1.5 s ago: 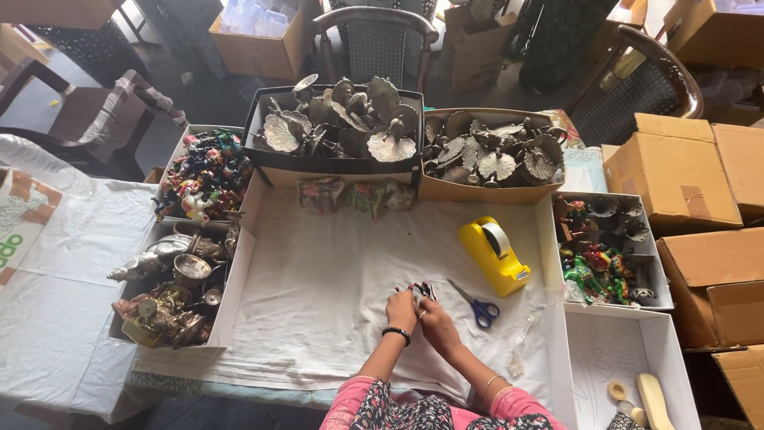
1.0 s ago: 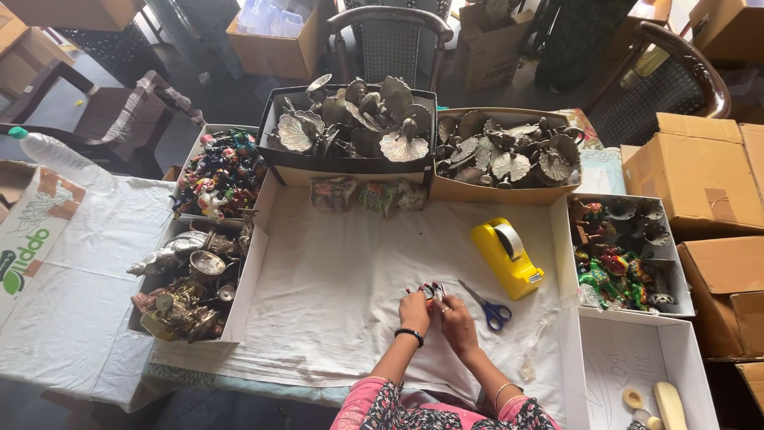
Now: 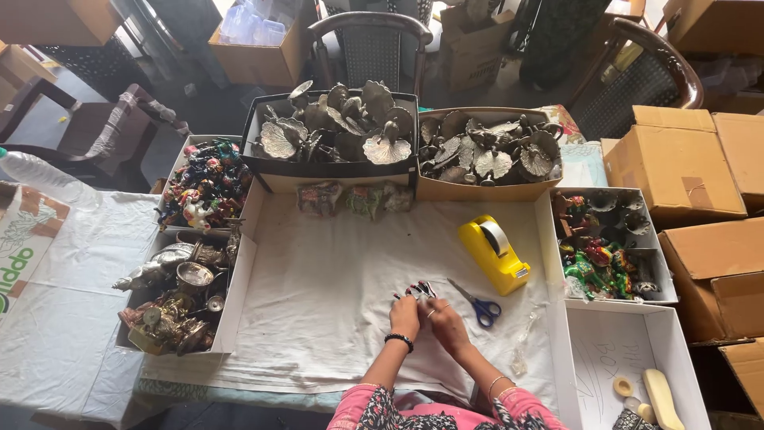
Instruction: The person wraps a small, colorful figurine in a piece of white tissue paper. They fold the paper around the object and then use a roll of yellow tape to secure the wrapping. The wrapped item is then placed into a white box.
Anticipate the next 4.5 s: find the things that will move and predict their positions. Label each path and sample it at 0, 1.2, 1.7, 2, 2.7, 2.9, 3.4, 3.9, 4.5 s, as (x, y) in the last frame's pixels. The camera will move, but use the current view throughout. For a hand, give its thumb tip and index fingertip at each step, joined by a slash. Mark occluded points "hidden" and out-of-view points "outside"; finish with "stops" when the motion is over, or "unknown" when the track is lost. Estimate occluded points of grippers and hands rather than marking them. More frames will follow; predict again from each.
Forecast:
small black and red animal figurine: (418, 294) (421, 291) (421, 304) (412, 308) (420, 322) (423, 323) (425, 333) (433, 314) (407, 314)
left hand: (412, 309)/(412, 307) (431, 311)/(429, 297) (427, 327)/(415, 298) (412, 323)/(399, 292) (417, 344)/(414, 305) (426, 333)/(412, 322) (421, 309)/(432, 333) (426, 311)/(417, 330) (412, 327)/(403, 325)
right hand: (428, 315)/(423, 309) (424, 296)/(427, 276) (431, 314)/(430, 303) (420, 305)/(423, 283) (421, 293)/(427, 299) (442, 277)/(434, 285) (420, 288)/(418, 295) (470, 272)/(467, 276) (414, 318)/(409, 308)

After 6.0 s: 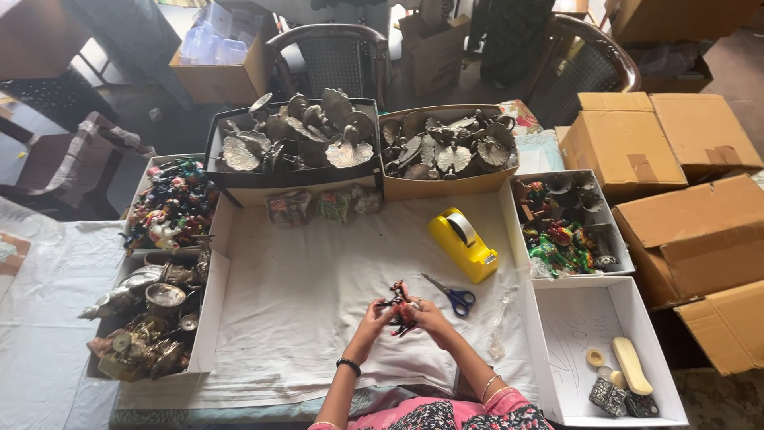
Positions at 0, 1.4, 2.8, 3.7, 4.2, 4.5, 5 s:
small black and red animal figurine: (401, 308) (403, 317) (374, 306) (383, 310) (391, 304) (378, 306) (399, 301)
small wad of white tissue: hidden hidden (422, 320) (393, 297) (396, 291) (374, 301) (393, 286)
left hand: (393, 308)/(384, 298) (387, 288)/(410, 291) (348, 291)/(371, 289) (365, 288)/(381, 291) (367, 288)/(397, 285) (353, 286)/(375, 285) (389, 288)/(394, 283)
right hand: (405, 306)/(398, 305) (396, 293)/(390, 286) (423, 283)/(423, 299) (394, 296)/(394, 291) (389, 297)/(391, 285) (382, 307)/(378, 300) (397, 292)/(391, 276)

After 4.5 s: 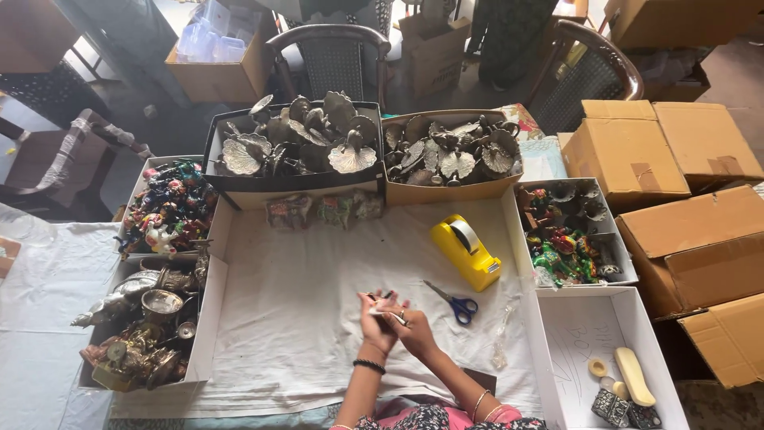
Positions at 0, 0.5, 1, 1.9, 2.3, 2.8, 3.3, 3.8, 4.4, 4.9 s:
small black and red animal figurine: (382, 314) (403, 310) (389, 312) (386, 315) (391, 320) (391, 323) (375, 301) (376, 305) (381, 315) (381, 325)
small wad of white tissue: (378, 309) (398, 294) (415, 280) hidden hidden (393, 318) (388, 311) (384, 303) (403, 327) (393, 331)
left hand: (357, 293)/(379, 292) (394, 296)/(398, 291) (370, 296)/(387, 297) (387, 326)/(383, 301) (386, 324)/(388, 303) (390, 330)/(389, 308) (364, 293)/(384, 298) (362, 290)/(380, 305) (374, 306)/(387, 308) (371, 319)/(382, 313)
right hand: (387, 316)/(383, 309) (403, 301)/(396, 284) (420, 288)/(418, 278) (404, 315)/(399, 294) (400, 315)/(390, 294) (395, 330)/(400, 321) (373, 314)/(372, 288) (387, 313)/(384, 296) (414, 334)/(408, 322) (401, 339)/(401, 328)

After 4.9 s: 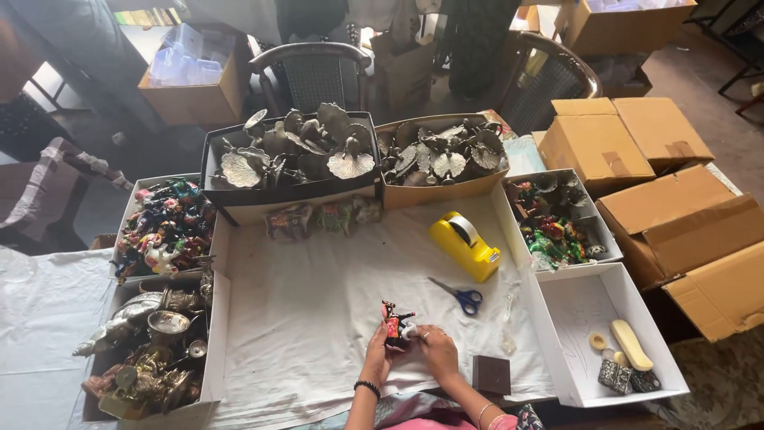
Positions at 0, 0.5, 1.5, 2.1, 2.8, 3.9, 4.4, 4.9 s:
small black and red animal figurine: (394, 327) (389, 319) (391, 323) (390, 299) (382, 301) (387, 296) (384, 311) (385, 313)
small wad of white tissue: (408, 331) (391, 325) (383, 307) (424, 299) hidden hidden hidden (385, 300)
left hand: (383, 323)/(393, 316) (381, 322)/(397, 317) (384, 320)/(386, 309) (392, 319)/(387, 292) (386, 319)/(377, 294) (381, 312)/(367, 279) (384, 324)/(369, 285) (387, 330)/(372, 288)
right hand: (417, 338)/(416, 327) (388, 336)/(391, 319) (395, 305)/(386, 298) (426, 297)/(425, 289) (387, 292)/(384, 286) (387, 313)/(382, 305) (391, 310)/(387, 306) (389, 309)/(380, 307)

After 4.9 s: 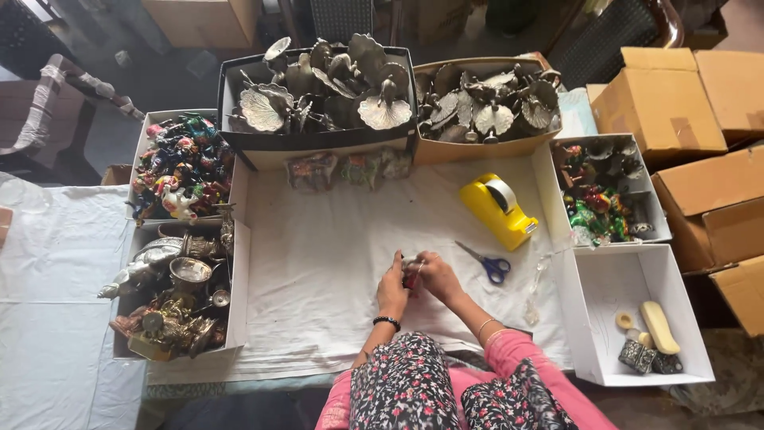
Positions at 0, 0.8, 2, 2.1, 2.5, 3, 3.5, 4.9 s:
small black and red animal figurine: (409, 275) (419, 276) (431, 279) (431, 283) (438, 279) (440, 280) (438, 284) (435, 285)
small wad of white tissue: (412, 263) (441, 262) hidden hidden hidden hidden hidden hidden
left hand: (411, 291)/(397, 249) (413, 295)/(410, 262) (424, 271)/(430, 252) (422, 281)/(427, 254) (427, 289)/(429, 257) (428, 280)/(429, 260) stops
right hand: (416, 273)/(407, 270) (441, 270)/(440, 259) (428, 286)/(429, 277) (433, 284)/(434, 279) (436, 282)/(433, 278) (442, 279)/(437, 275) (439, 283)/(433, 278) (434, 288)/(431, 285)

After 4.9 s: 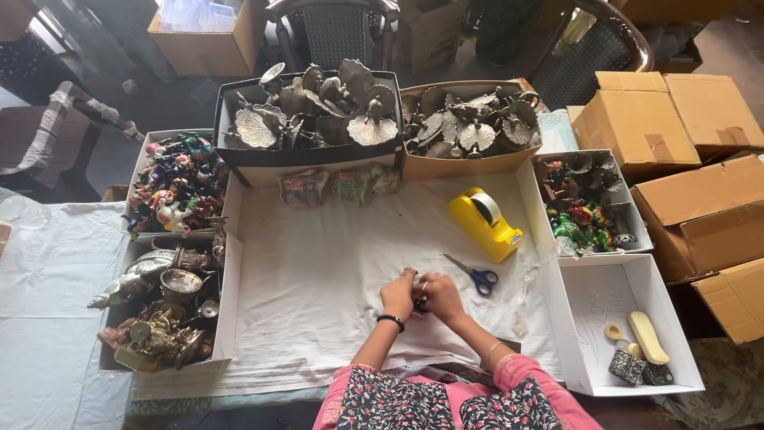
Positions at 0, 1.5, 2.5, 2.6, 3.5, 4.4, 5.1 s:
small black and red animal figurine: (419, 296) (402, 296) (397, 287) (396, 285) (396, 287) (392, 285) (399, 288)
small wad of white tissue: hidden (414, 277) (404, 289) (399, 278) (400, 285) (391, 287) (391, 293)
left hand: (409, 289)/(413, 272) (397, 305)/(386, 292) (391, 298)/(388, 284) (393, 296)/(389, 283) (389, 299)/(386, 282) (386, 300)/(381, 288) (387, 303)/(385, 290)
right hand: (417, 298)/(415, 295) (420, 283)/(415, 270) (402, 294)/(403, 288) (399, 293)/(400, 284) (401, 296)/(398, 287) (396, 296)/(399, 292) (396, 297)/(401, 294)

